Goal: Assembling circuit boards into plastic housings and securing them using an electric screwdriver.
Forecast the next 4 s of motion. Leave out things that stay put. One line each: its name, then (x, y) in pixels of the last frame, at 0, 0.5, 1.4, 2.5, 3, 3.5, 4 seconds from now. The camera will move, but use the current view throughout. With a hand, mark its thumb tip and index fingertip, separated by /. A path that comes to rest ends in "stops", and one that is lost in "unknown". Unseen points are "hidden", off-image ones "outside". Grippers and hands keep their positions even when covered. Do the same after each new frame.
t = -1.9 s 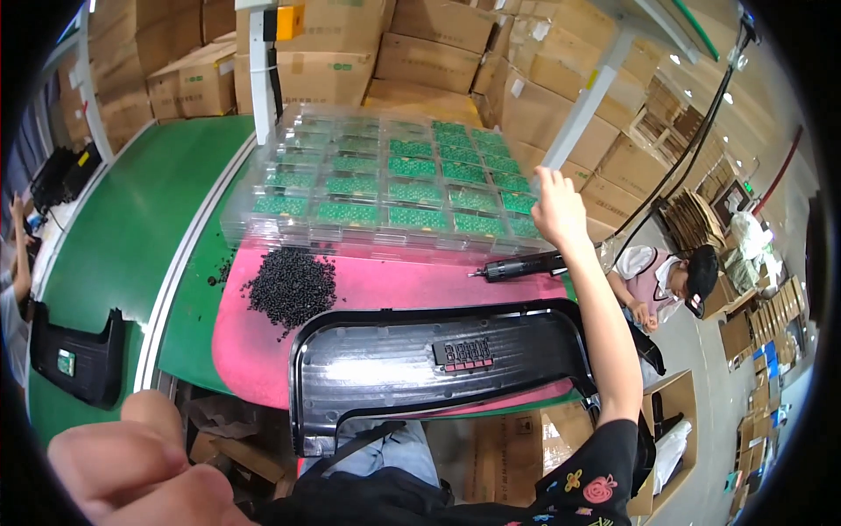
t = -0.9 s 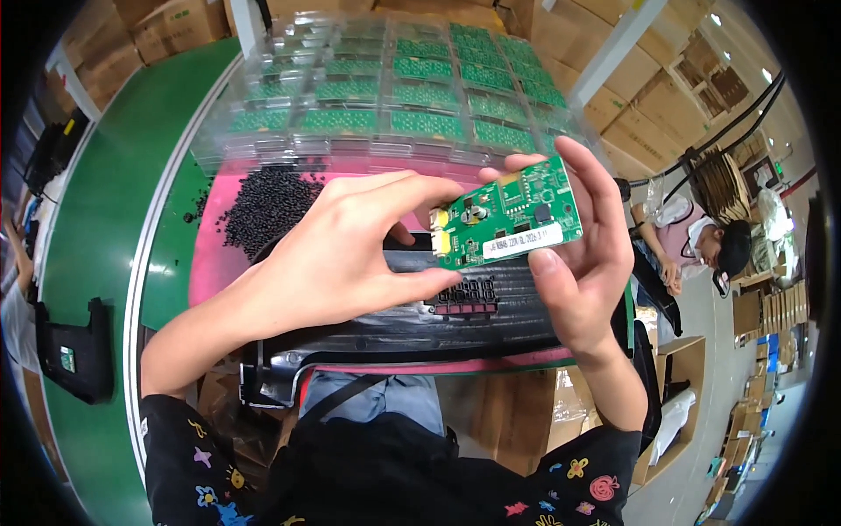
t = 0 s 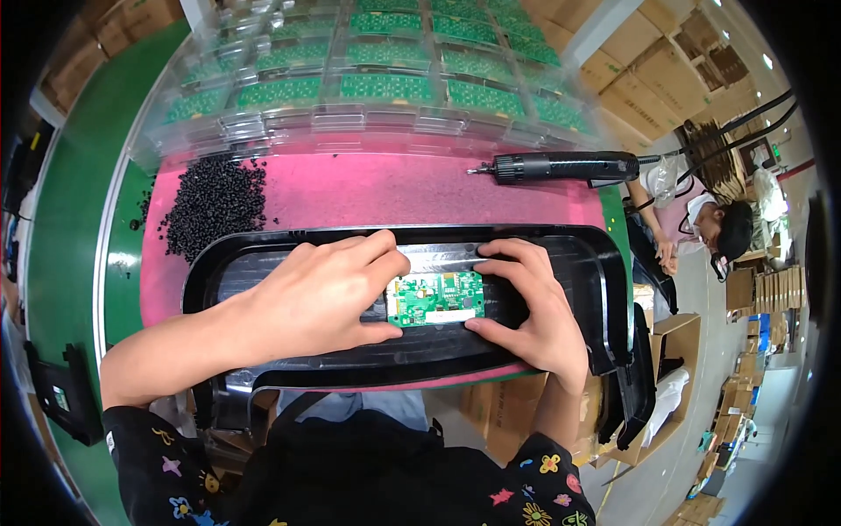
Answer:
black electric screwdriver: (562, 167) (562, 167) (580, 157) (604, 478) (565, 525) (625, 369) (578, 259)
left hand: (387, 327)/(396, 272) (391, 329)/(395, 269) (228, 206)/(230, 193) (417, 320)/(432, 304) (410, 319)/(423, 302) (400, 306)/(403, 286) (383, 344)/(377, 308)
right hand: (477, 322)/(485, 269) (480, 320)/(486, 269) (625, 152)/(638, 134) unknown

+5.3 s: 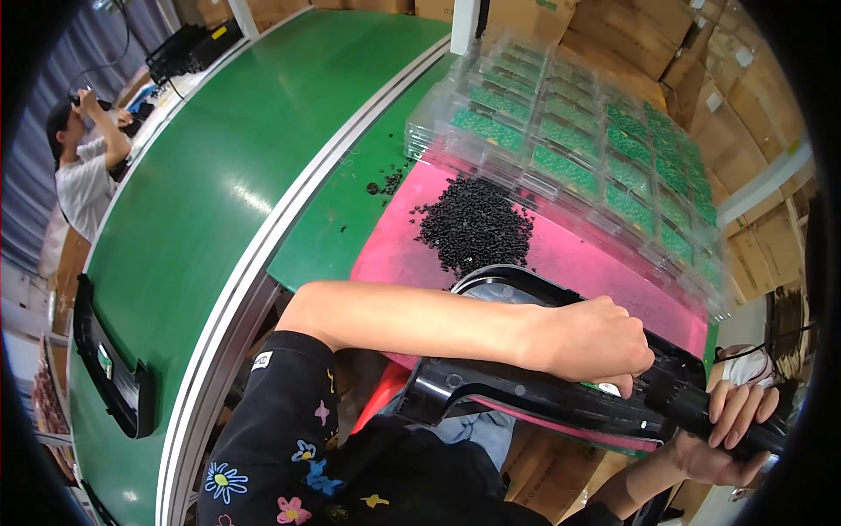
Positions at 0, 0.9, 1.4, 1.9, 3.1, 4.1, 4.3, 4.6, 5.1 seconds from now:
black electric screwdriver: (710, 414) (714, 386) (698, 367) (697, 345) (711, 424) (687, 402) (685, 401) (680, 395) (704, 425)
left hand: (618, 390)/(613, 364) (621, 333)/(633, 331) (616, 319)/(610, 308) (606, 320)/(604, 311) (614, 370)/(620, 360) (607, 334)/(612, 327) (606, 336)/(611, 331) (597, 346)/(603, 338) (605, 377)/(617, 368)
right hand: (760, 453)/(758, 418) (771, 426)/(765, 369) (730, 375)/(705, 335) (715, 352)/(685, 322) unknown

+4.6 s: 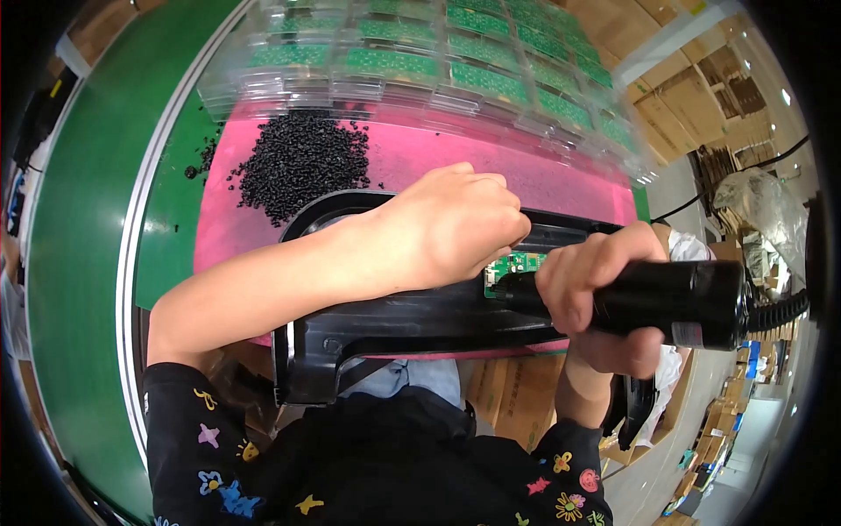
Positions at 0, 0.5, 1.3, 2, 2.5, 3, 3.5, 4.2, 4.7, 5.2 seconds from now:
black plastic housing: (460, 296) (460, 296) (460, 296) (460, 296) (460, 296) (460, 296) (518, 276) (490, 219) (23, 228) (24, 341)
green circuit board: (516, 271) (516, 271) (516, 271) (516, 271) (516, 271) (516, 271) (529, 272) (472, 218) (31, 214) (32, 345)
black electric screwdriver: (624, 297) (677, 332) (662, 282) (657, 274) (654, 263) (641, 224) (615, 186) stops
left hand: (495, 251)/(500, 239) (517, 287)/(528, 272) (520, 199)/(533, 185) (194, 49)/(205, 41) (210, 59)/(216, 54) (201, 66)/(196, 60) (261, 290)/(236, 331) (139, 374)/(187, 329) (67, 381)/(70, 332) (67, 315)/(78, 275)
right hand: (657, 347)/(610, 262) (744, 410)/(734, 323) (698, 292)/(668, 250) (697, 274)/(665, 239) (707, 254)/(673, 228) (692, 185)/(673, 185) (702, 300)/(707, 287) (621, 365)/(627, 361) (625, 378)/(628, 379) (638, 388)/(647, 384)

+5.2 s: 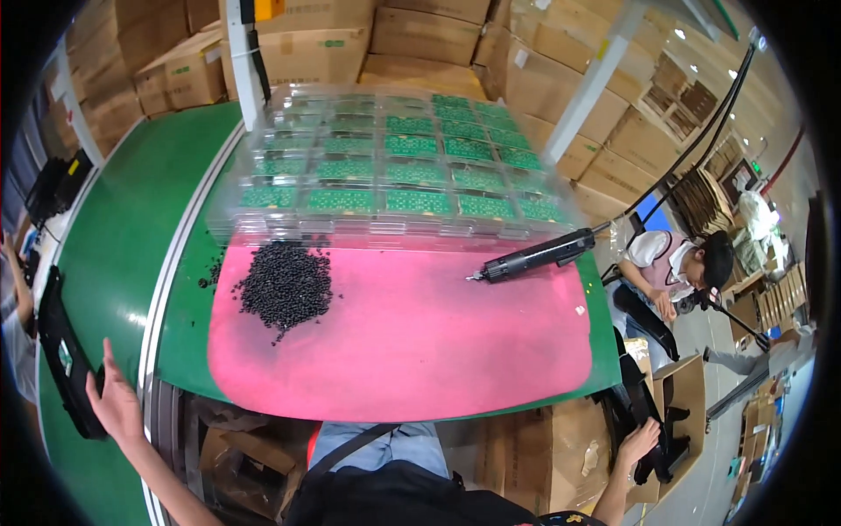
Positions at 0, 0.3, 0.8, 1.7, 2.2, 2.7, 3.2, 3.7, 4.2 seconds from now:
black plastic housing: (640, 408) (688, 370) (491, 357) (436, 362) (438, 371) stops
green circuit board: hidden hidden hidden (393, 111) (436, 268) (473, 351) (467, 352) stops
left hand: (89, 373)/(101, 346) (173, 305)/(207, 265) (405, 297)/(394, 275) (383, 315)/(377, 298) (402, 318)/(404, 248) (441, 373)/(443, 330) (436, 376)/(442, 334) (435, 376)/(442, 332) (299, 298)/(310, 269)
right hand: (640, 426)/(649, 419) (668, 403)/(674, 395) (500, 413)/(494, 399) (407, 136)/(409, 90) (467, 291)/(482, 209) (504, 373)/(508, 327) (499, 372)/(498, 330) (500, 373)/(499, 330) (582, 263)/(594, 232)

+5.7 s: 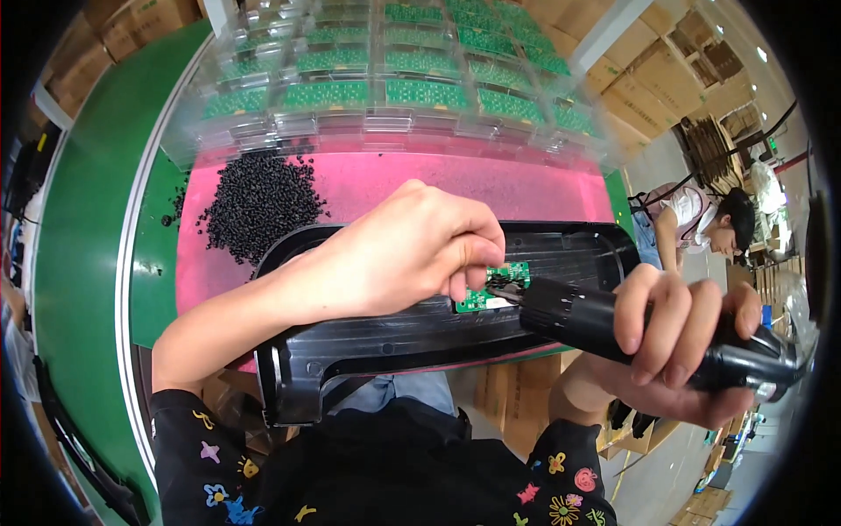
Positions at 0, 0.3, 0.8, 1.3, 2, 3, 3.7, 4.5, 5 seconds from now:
black electric screwdriver: (650, 335) (659, 333) (662, 322) (649, 327) (642, 323) (640, 254) (626, 236) (624, 329) (593, 261)
left hand: (496, 263)/(493, 269) (485, 291)/(487, 272) (486, 295)/(482, 270) (482, 302)/(481, 286) (474, 316)/(476, 289) (463, 274)/(439, 270) (437, 310)/(460, 286) (472, 326)/(468, 305) (468, 239)/(446, 230)
right hand: (739, 412)/(745, 318) (735, 430)/(752, 338) (737, 425)/(752, 333) (723, 426)/(738, 338) (713, 415)/(729, 329) (692, 256)/(659, 202) (673, 239)/(626, 199) (723, 406)/(726, 329) (671, 290)/(605, 206)

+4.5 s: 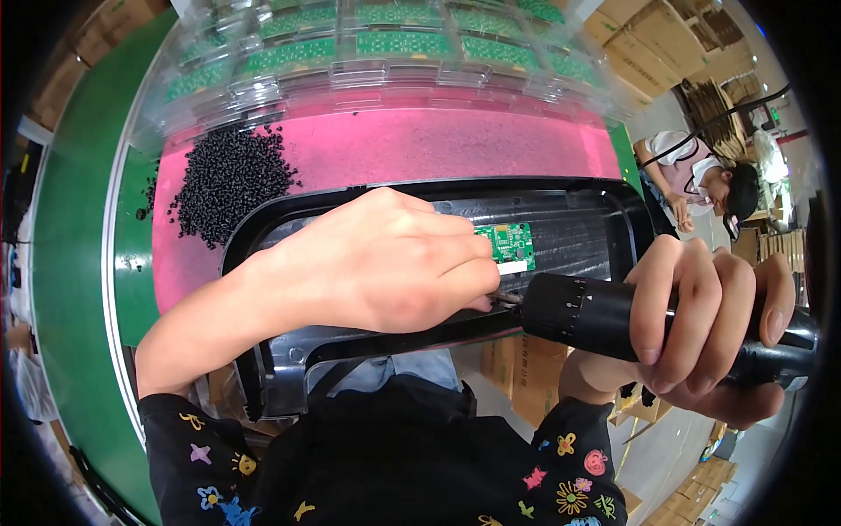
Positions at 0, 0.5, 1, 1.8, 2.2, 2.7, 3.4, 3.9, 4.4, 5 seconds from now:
black electric screwdriver: (664, 329) (630, 227) (587, 180) (666, 294) (659, 309) (635, 303) (587, 263) (643, 298) (654, 320) (666, 250)
left hand: (468, 301)/(462, 277) (460, 200)/(432, 191) (444, 184)/(440, 167) (467, 250)/(472, 235) (466, 250)/(477, 233) (456, 231)/(458, 220) (442, 240)/(456, 228) (456, 279)/(468, 254) (466, 275)/(465, 257) (425, 290)/(455, 264)
right hand: (753, 415)/(766, 323) (713, 271)/(627, 156) (620, 203)/(542, 131) (769, 396)/(771, 268) (753, 423)/(768, 296) (705, 398)/(671, 257) (606, 322)/(550, 209) (753, 380)/(734, 255) (748, 424)/(758, 308) (717, 256)/(671, 200)

